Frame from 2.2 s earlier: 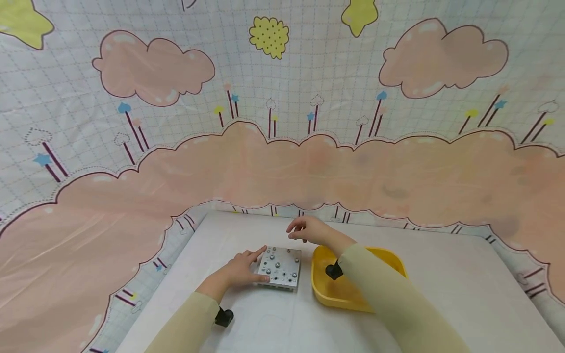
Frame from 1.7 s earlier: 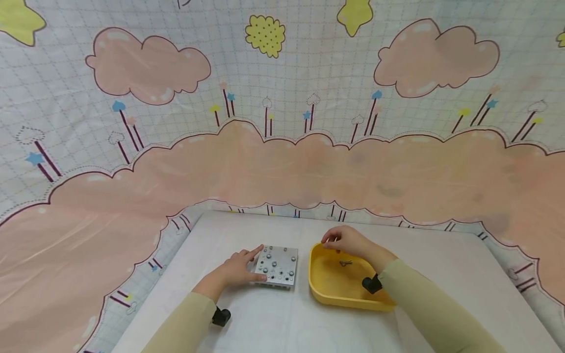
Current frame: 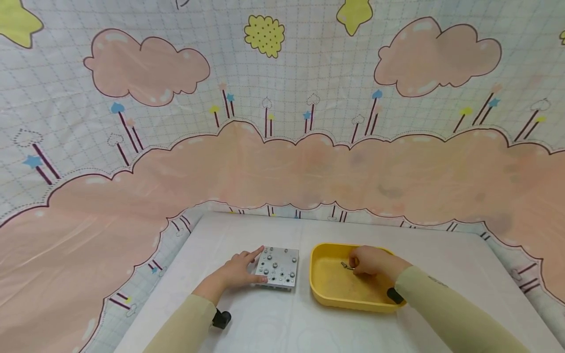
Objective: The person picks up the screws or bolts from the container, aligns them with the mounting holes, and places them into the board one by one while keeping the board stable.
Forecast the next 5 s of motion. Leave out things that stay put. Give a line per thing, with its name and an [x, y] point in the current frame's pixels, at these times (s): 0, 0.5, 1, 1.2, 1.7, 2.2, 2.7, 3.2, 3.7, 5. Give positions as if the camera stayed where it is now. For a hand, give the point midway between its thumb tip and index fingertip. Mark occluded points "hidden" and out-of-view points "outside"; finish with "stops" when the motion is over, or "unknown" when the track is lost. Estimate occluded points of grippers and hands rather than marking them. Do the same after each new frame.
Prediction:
small metal screw: [350, 268] [352, 270] [349, 259] [344, 255] [320, 252] [291, 250] [267, 253] [263, 254] hidden hidden
right hand: [347, 272] [349, 273] [342, 263] [337, 260] [312, 252] [284, 249] [262, 253] [259, 257] [258, 260] [255, 260]

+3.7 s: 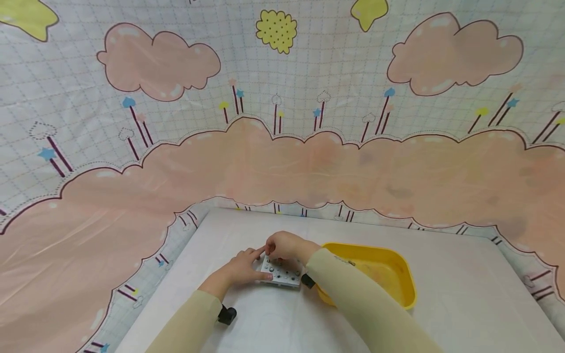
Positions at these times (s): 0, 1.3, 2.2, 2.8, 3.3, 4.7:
small metal screw: [351, 263] [351, 263] [351, 263] [351, 263] [353, 264] [337, 262]
right hand: [264, 257] [261, 258] [293, 248] [333, 258] [346, 266] [333, 265]

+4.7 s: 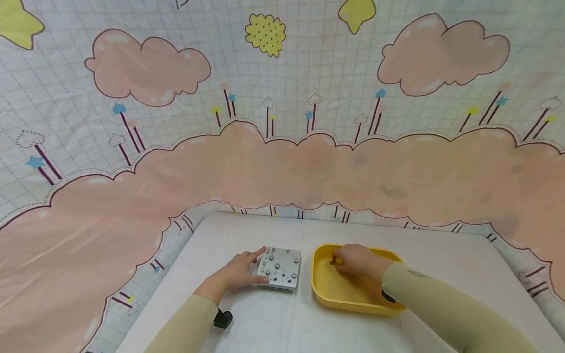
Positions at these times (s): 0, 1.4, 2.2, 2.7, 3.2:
small metal screw: [333, 263] [332, 261] [313, 249] [287, 262] [283, 271]
right hand: [329, 266] [322, 266] [304, 256] [282, 265] [277, 273]

